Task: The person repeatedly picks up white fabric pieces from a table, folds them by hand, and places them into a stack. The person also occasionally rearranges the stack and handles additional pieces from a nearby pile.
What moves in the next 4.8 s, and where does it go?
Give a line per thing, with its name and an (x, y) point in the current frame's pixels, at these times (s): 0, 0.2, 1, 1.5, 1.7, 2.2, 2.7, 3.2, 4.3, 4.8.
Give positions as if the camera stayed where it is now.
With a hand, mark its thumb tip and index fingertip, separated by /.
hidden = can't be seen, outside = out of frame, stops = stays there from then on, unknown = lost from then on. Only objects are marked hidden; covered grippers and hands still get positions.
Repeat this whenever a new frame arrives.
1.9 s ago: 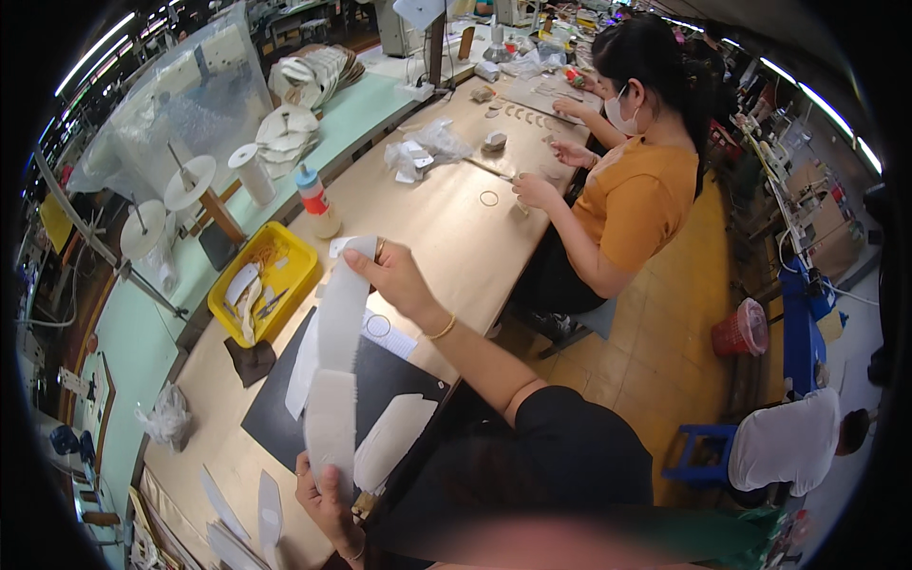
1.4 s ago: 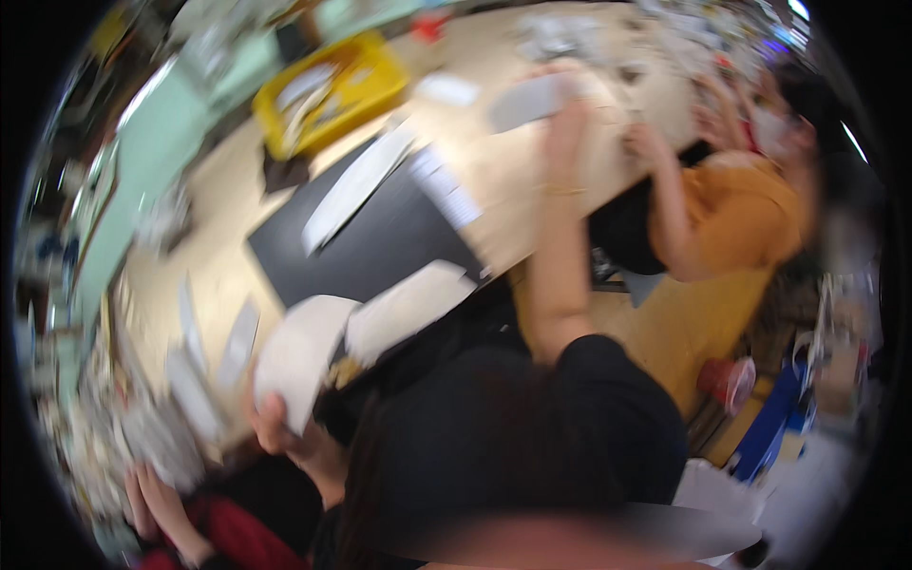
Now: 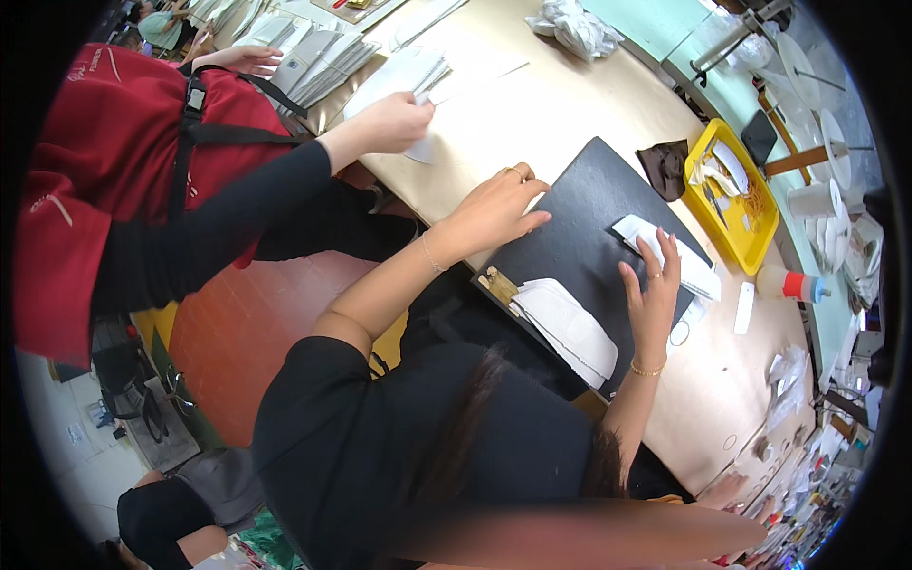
stack of layered fabric pieces: (399, 78) (399, 78) (400, 84) (408, 88) (406, 87) (408, 57) (536, 124) (532, 114) (498, 142) (537, 133)
thin pale curved fabric piece: hidden hidden hidden hidden hidden hidden hidden hidden (503, 88) (482, 72)
left hand: (545, 218)/(544, 189) (524, 162)/(517, 130) (366, 86)/(351, 87) (401, 106)/(370, 106) (407, 109)/(379, 111) (415, 98)/(383, 87) (502, 165)/(506, 108) (500, 156)/(507, 105) (483, 99)/(475, 65) (499, 111)/(512, 108)
right hand: (622, 264)/(639, 239) (627, 278)/(640, 258) (625, 276)/(630, 262) (615, 276)/(619, 262) (614, 279)/(618, 265) (610, 286)/(613, 273) (601, 293)/(605, 278) (589, 274)/(594, 256) (547, 153)/(530, 135) (570, 173)/(579, 153)

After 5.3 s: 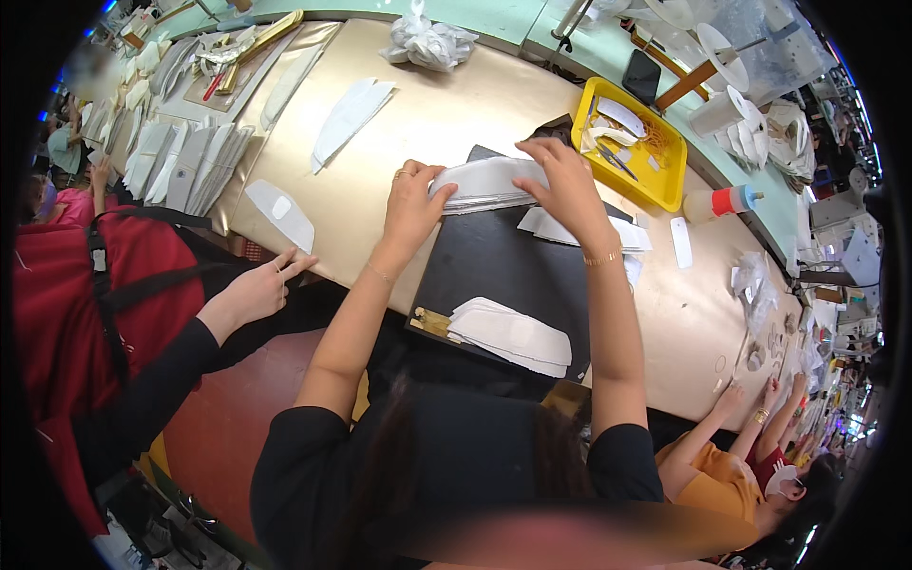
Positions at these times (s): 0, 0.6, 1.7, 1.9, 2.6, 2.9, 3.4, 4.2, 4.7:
white fabric piece: hidden (515, 201) (527, 233) (522, 227) (515, 274) (508, 303) (531, 322) (577, 381) (519, 336)
gray curved fabric piece: hidden hidden hidden hidden (544, 264) (646, 248) (658, 263) (734, 255) (595, 230)
left hand: (450, 184)/(439, 169) (458, 229)/(462, 231) (519, 270)/(513, 270) (525, 272)/(511, 269) (515, 296)/(495, 295) (421, 349)/(431, 340) (440, 369)/(452, 361) (505, 376)/(499, 375) (465, 254)/(442, 244)
right hand: (518, 186)/(520, 151) (480, 266)/(478, 235) (539, 262)/(538, 261) (528, 261)/(531, 259) (590, 248)/(578, 258) (725, 246)/(711, 243) (723, 248)/(710, 247) (766, 267)/(760, 274) (518, 255)/(538, 250)

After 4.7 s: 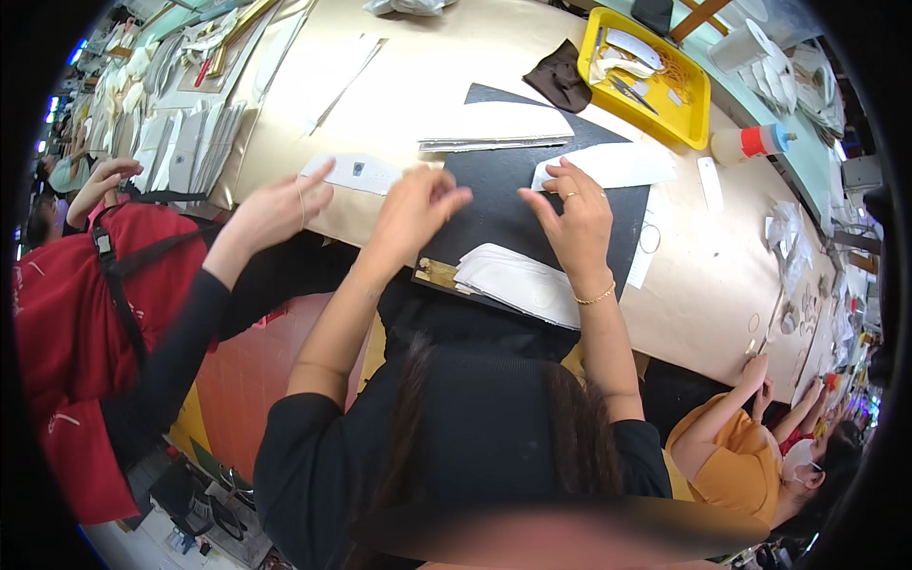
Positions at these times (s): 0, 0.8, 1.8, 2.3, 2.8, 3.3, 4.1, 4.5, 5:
white fabric piece: hidden (508, 111) (571, 212) (621, 228) (386, 286) (593, 308) (533, 295) stops
gray curved fabric piece: hidden (503, 127) (516, 178) (640, 189) (724, 211) (770, 222) (617, 170) stops
white fabric piece: hidden hidden hidden hidden hidden hidden (499, 130) (502, 133) (520, 182)
left hand: (470, 198)/(446, 190) (452, 137)/(436, 113) (527, 231)/(526, 225) (481, 231)/(483, 231) (252, 255)/(281, 248) (484, 288)/(472, 292) (449, 153)/(431, 132) (448, 148)/(447, 154) (494, 189)/(500, 193)
right hand: (527, 196)/(550, 190) (530, 224)/(541, 226) (520, 238)/(536, 207) (692, 210)/(672, 211) (767, 249)/(755, 254) (773, 223)/(776, 245) (556, 203)/(567, 200) (514, 196)/(522, 187) (501, 202)/(509, 181)

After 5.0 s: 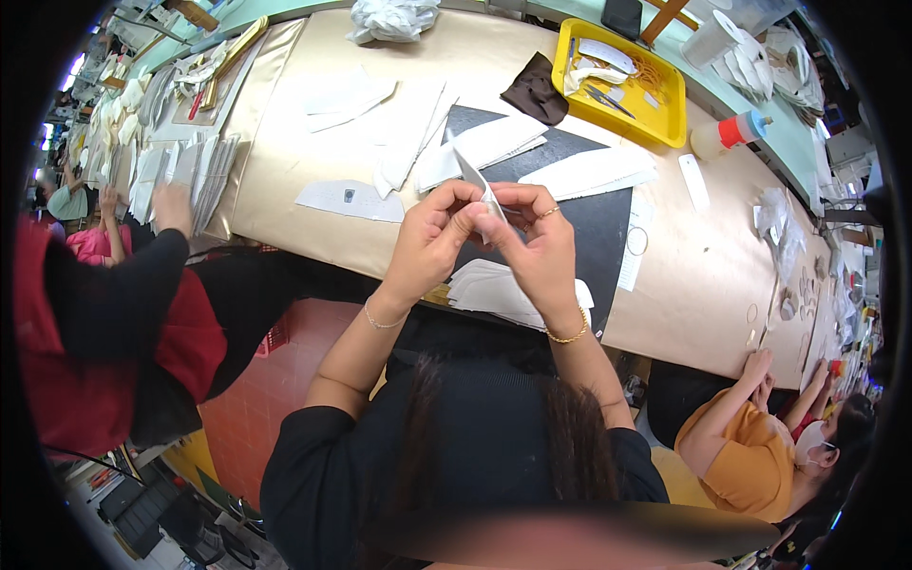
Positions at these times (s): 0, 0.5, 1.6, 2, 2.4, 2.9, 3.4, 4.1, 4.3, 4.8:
white fabric piece: (484, 190) (502, 242) (530, 297) (510, 300) stops
gray curved fabric piece: (469, 171) (658, 201) (730, 187) (594, 170) stops
white fabric piece: hidden hidden hidden hidden (485, 147) (494, 158) (487, 179) hidden hidden hidden
gray curved fabric piece: hidden hidden hidden hidden hidden hidden (490, 155) (464, 160) (468, 161) (435, 166)
left hand: (476, 205)/(483, 208) (392, 251)/(404, 258) (478, 290)/(465, 297) (441, 183)/(423, 175) (444, 178)/(426, 154) (445, 182)/(440, 179) (475, 218)/(478, 217) (521, 247)/(513, 241) (523, 251)/(512, 245) (511, 230)/(498, 229)
right hand: (483, 216)/(491, 196) (732, 198)/(726, 198) (736, 183)/(751, 198) (505, 209)/(527, 177) (501, 222)/(514, 199) (490, 224)/(494, 208) (471, 237)/(494, 205) (545, 227)/(540, 200) (550, 224)/(538, 206) (528, 195)/(512, 181)

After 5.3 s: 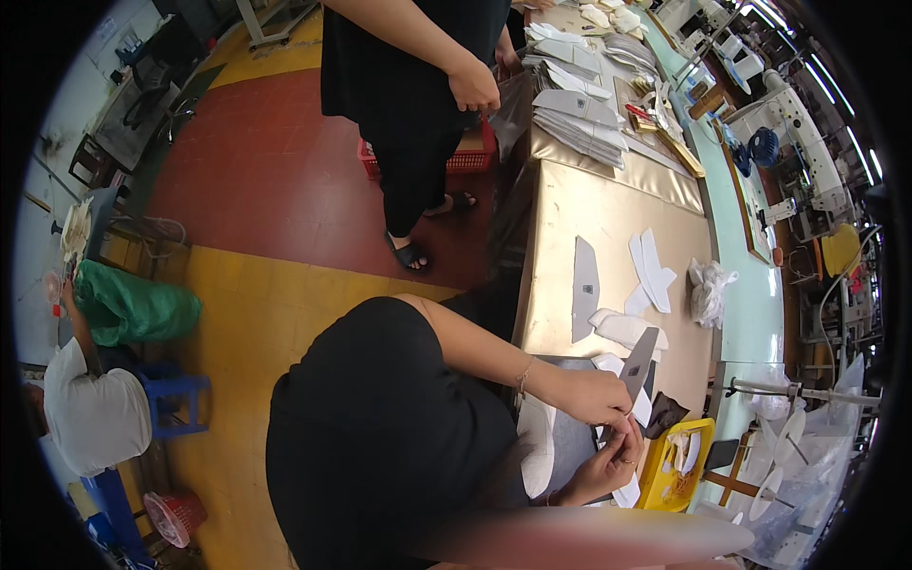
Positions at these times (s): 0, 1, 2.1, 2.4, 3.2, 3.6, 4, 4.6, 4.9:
white fabric piece: hidden hidden hidden hidden hidden (552, 467) (611, 437) (611, 427) (597, 457)
gray curved fabric piece: (637, 368) (670, 369) (629, 421) (607, 421) (629, 431) (591, 444) (642, 416) (641, 446) (642, 494)
left hand: (623, 432)/(607, 422) (624, 438)/(608, 422) (596, 459)/(574, 451) (566, 467)/(542, 451) (568, 480)/(542, 461) (541, 471)/(517, 438) (588, 444)/(582, 444) (599, 455)/(594, 444) (583, 457)/(569, 448)
right hand: (622, 429)/(625, 422) (629, 438)/(624, 440) (594, 455)/(572, 466) (559, 467)/(542, 482) (558, 481)/(550, 486) (557, 509)/(547, 514) (607, 483)/(611, 482) (608, 443)/(626, 438) (647, 503)/(644, 494)

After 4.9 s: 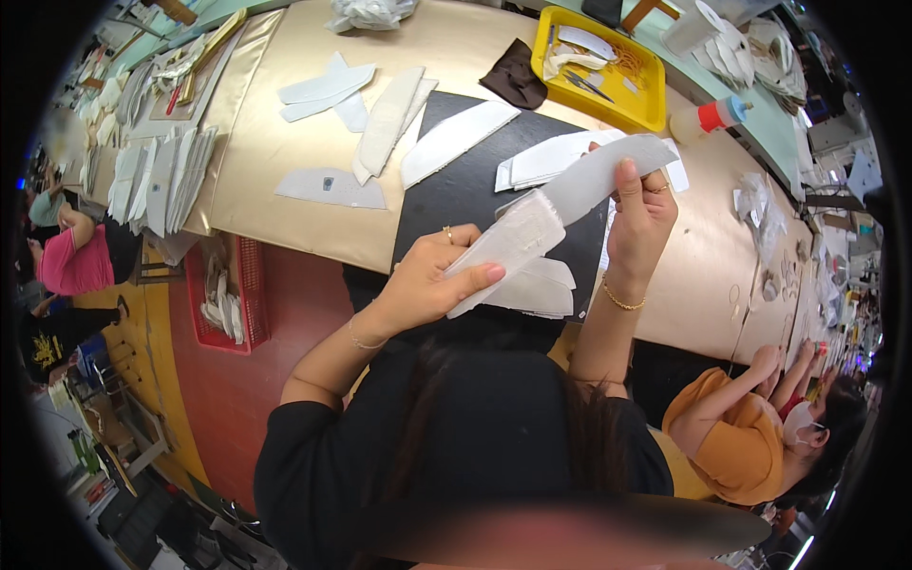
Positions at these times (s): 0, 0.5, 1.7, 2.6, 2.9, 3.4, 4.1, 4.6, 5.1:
white fabric piece: (504, 252) (434, 301) (497, 275) stops
gray curved fabric piece: (598, 174) (725, 192) (577, 156) (567, 158) stops
white fabric piece: (459, 140) (459, 140) (459, 138) (461, 151) (457, 157) (458, 204) (440, 218) (478, 284) (480, 276)
gray curved fabric piece: hidden hidden hidden hidden hidden (431, 177) (436, 187) (559, 231) (746, 274)
left hand: (501, 268)/(493, 269) (432, 320)/(431, 313) (413, 173)/(396, 167) (413, 178)/(418, 184) (436, 191)/(441, 193) (452, 220)/(455, 222) (418, 212)/(426, 192) (446, 294)/(466, 266) (381, 323)/(425, 285)
right hand: (623, 156)/(610, 150) (753, 204)/(752, 196) (505, 195)/(517, 151) (503, 176)/(514, 135) (444, 217)/(463, 184) (481, 207)/(474, 205) (453, 238)/(465, 206) (565, 252)/(507, 222) (783, 334)/(773, 246)

